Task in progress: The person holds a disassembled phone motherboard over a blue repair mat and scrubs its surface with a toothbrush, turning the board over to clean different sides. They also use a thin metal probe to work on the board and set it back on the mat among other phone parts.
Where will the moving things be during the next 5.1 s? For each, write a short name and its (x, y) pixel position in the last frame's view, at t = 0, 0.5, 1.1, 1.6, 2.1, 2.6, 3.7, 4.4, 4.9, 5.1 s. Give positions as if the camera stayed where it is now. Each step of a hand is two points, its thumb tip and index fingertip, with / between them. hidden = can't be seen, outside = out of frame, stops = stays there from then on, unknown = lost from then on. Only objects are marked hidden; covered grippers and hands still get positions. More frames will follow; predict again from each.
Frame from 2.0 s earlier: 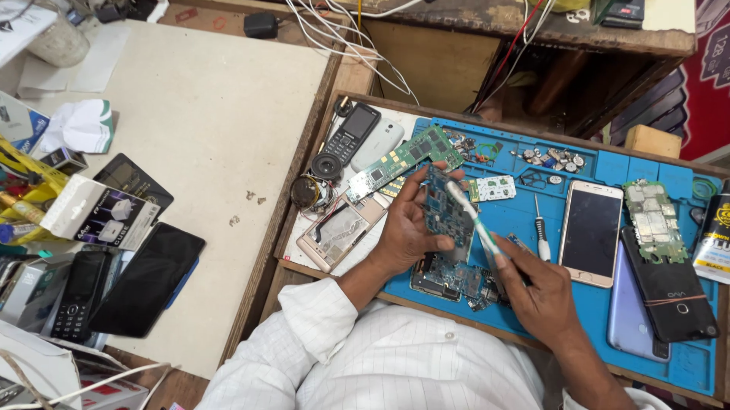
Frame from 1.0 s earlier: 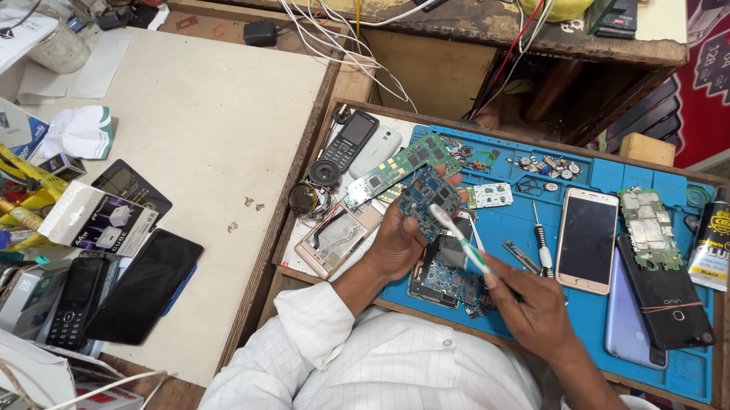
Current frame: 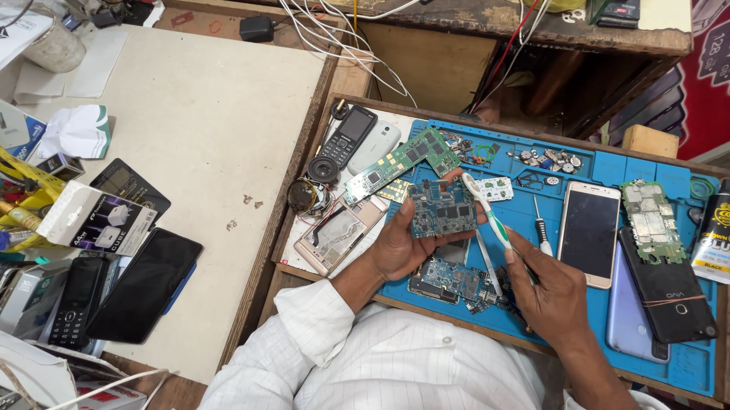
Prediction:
blue phone motherboard: (441, 208) (422, 188) (427, 192) (421, 195) (442, 219) (422, 197) (436, 209) (450, 220) (449, 229) (434, 200)
white and green toothbrush: (495, 224) (480, 232) (462, 255) (464, 244) (483, 231) (470, 236) (462, 249) (466, 246) (470, 243) (460, 246)
left hand: (403, 199)/(458, 171) (387, 182)/(428, 153) (419, 224)/(432, 159) (416, 230)/(421, 156) (418, 250)/(452, 171) (403, 208)/(430, 160) (416, 218)/(437, 168) (434, 233)/(450, 172) (440, 254)/(462, 181) (422, 222)/(438, 165)
right hand: (509, 256)/(510, 230) (496, 262)/(496, 235) (479, 283)/(474, 255) (478, 274)/(478, 246) (492, 260)/(492, 234) (484, 269)/(484, 242) (478, 282)/(476, 254) (480, 280)/(479, 251) (482, 277)/(480, 246) (476, 280)/(474, 251)

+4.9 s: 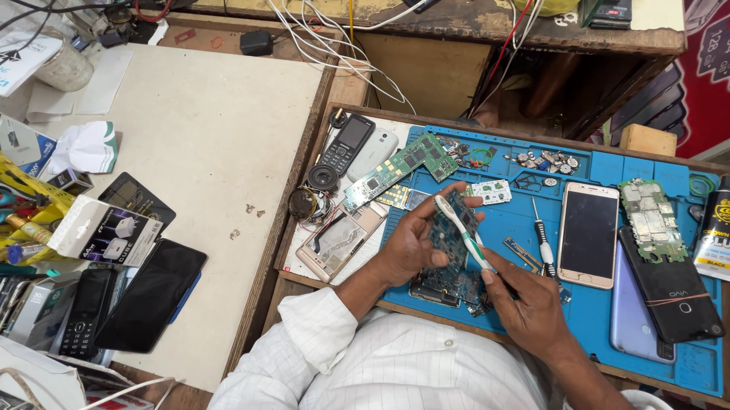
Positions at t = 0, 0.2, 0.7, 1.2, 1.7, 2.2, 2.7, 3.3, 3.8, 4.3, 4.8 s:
blue phone motherboard: (449, 232) (433, 204) (444, 228) (422, 199) (429, 203) (434, 206) (439, 220) (441, 221) (441, 221) (441, 222) (448, 233)
white and green toothbrush: (471, 245) (462, 248) (482, 234) (473, 236) (462, 251) (461, 254) (480, 237) (472, 245) (475, 241) stops
left hand: (441, 258)/(462, 183) (421, 226)/(438, 168) (420, 251)/(461, 188) (403, 214)/(433, 167) (410, 215)/(436, 167) (417, 221)/(444, 173) (420, 247)/(453, 177) (424, 247)/(452, 178) (426, 249)/(453, 178) (424, 252)/(454, 178) (435, 269)/(459, 184)
right hand: (484, 279)/(482, 248) (478, 281)/(476, 253) (494, 264)/(492, 237) (488, 270)/(486, 242) (480, 283)/(476, 254) (478, 285)/(474, 257) (492, 268)/(492, 239) (487, 276)/(485, 246) (488, 273)/(486, 244) stops

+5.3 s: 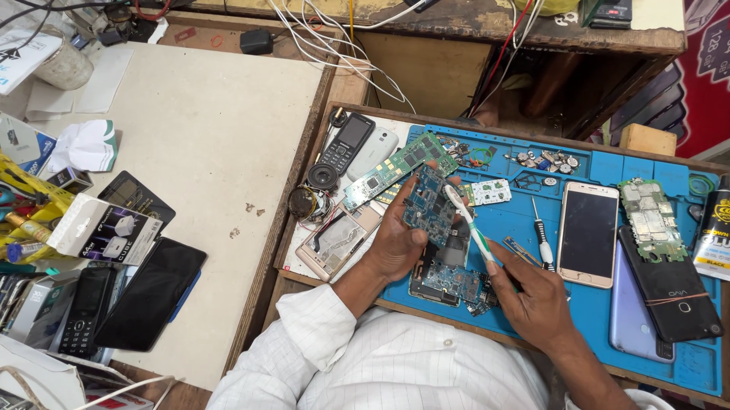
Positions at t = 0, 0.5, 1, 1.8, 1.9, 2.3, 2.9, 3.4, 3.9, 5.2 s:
blue phone motherboard: (430, 205) (428, 193) (439, 216) (451, 244) (452, 245) (457, 248) (461, 250) (476, 242) (478, 242) (443, 202)
white and green toothbrush: (477, 236) (468, 247) (485, 230) (528, 218) (521, 218) (514, 221) (518, 220) (537, 213) (540, 213) (503, 236)
left hand: (425, 236)/(434, 163) (439, 231)/(419, 155) (413, 235)/(454, 185) (417, 220)/(474, 237) (423, 222)/(472, 235) (427, 225)/(466, 237) (431, 229)/(468, 242) (439, 213)/(470, 196) (460, 278)/(468, 201) (457, 232)/(432, 175)
right hand: (489, 269)/(489, 242) (483, 278)/(481, 249) (497, 261)/(498, 234) (475, 298)/(511, 234) (470, 301)/(506, 235) (472, 296)/(499, 238) (473, 294)/(503, 239) (488, 284)/(520, 231) (494, 283)/(524, 230) (521, 265)/(524, 234)

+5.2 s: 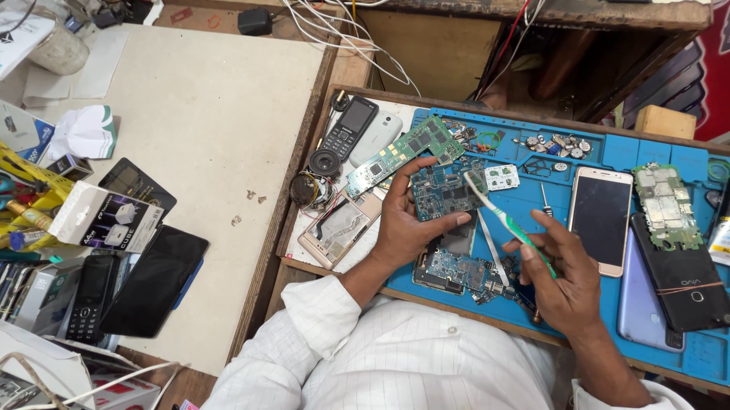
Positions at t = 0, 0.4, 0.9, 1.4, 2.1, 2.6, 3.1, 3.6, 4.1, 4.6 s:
blue phone motherboard: (448, 189) (455, 197) (459, 201) (468, 213) (461, 204) (473, 222) (488, 245) (479, 262) (446, 230) (425, 193)
white and green toothbrush: (509, 223) (503, 221) (493, 221) (484, 239) (503, 221) (515, 218) (528, 220) (518, 231) (507, 231) (484, 231)
left hand: (462, 219)/(437, 161) (468, 229)/(446, 167) (471, 233)/(454, 171) (474, 248)/(466, 182) (473, 240)/(456, 177) (475, 261)/(471, 195) (458, 291)/(493, 219) (441, 286)/(484, 235) (410, 257)/(471, 190) (394, 208)/(446, 157)
right hand: (527, 253)/(530, 221) (521, 246)/(512, 220) (514, 247)/(507, 222) (504, 256)/(494, 236) (524, 240)/(519, 220) (517, 246)/(514, 231) (527, 245)/(516, 250) (517, 255)/(502, 255) (521, 253)/(496, 244) (503, 256)/(490, 229)

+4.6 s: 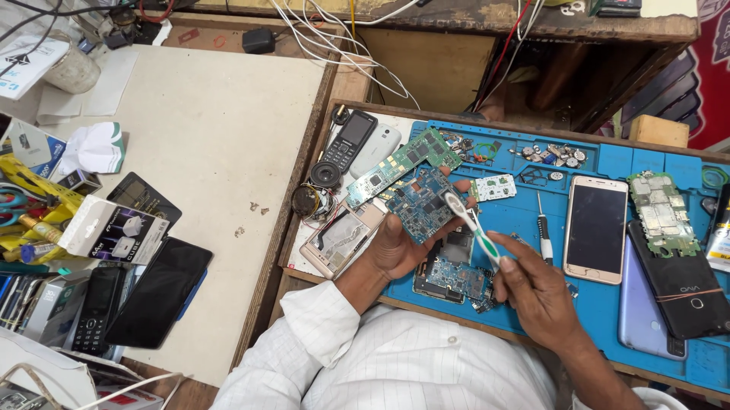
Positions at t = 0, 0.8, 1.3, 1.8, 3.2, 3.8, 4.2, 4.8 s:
blue phone motherboard: (423, 203) (434, 209) (437, 210) (433, 200) (458, 237) (437, 202) (439, 213) (438, 205)
white and green toothbrush: (484, 240) (483, 236) (480, 247) (476, 252) (491, 237) (473, 258) (485, 240) (476, 248)
left hand: (393, 218)/(444, 168) (419, 228)/(443, 169) (420, 237)/(443, 171) (423, 229)/(435, 164) (448, 271)/(464, 189) (443, 238)/(425, 163) (421, 243)/(444, 174) (433, 231)/(432, 167)
right hand: (504, 265)/(490, 238) (494, 267)/(489, 233) (488, 271)/(484, 238) (488, 278)/(482, 243) (502, 264)/(501, 235) (488, 283)/(482, 254) (495, 267)/(493, 236) (485, 279)/(485, 242)

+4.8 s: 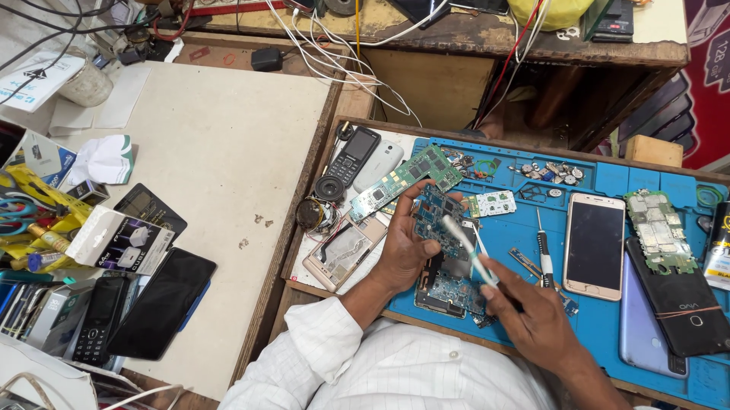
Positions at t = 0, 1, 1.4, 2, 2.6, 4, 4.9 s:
blue phone motherboard: (439, 220) (428, 216) (441, 224) (453, 237) (439, 222) (444, 218) (454, 234)
white and green toothbrush: (477, 263) (491, 251) (473, 272) (458, 285) (471, 267) (478, 267) (485, 262)
left hand: (434, 245)/(432, 183) (387, 215)/(446, 196) (399, 207)/(458, 193) (417, 221)/(469, 203) (397, 213)/(454, 189) (428, 239)/(441, 185) (452, 270)/(453, 190)
right hand: (486, 294)/(485, 257) (501, 280)/(500, 246) (491, 299)/(482, 266) (472, 311)/(463, 278) (486, 292)/(478, 263) (492, 293)/(487, 264) (494, 289)/(491, 257)

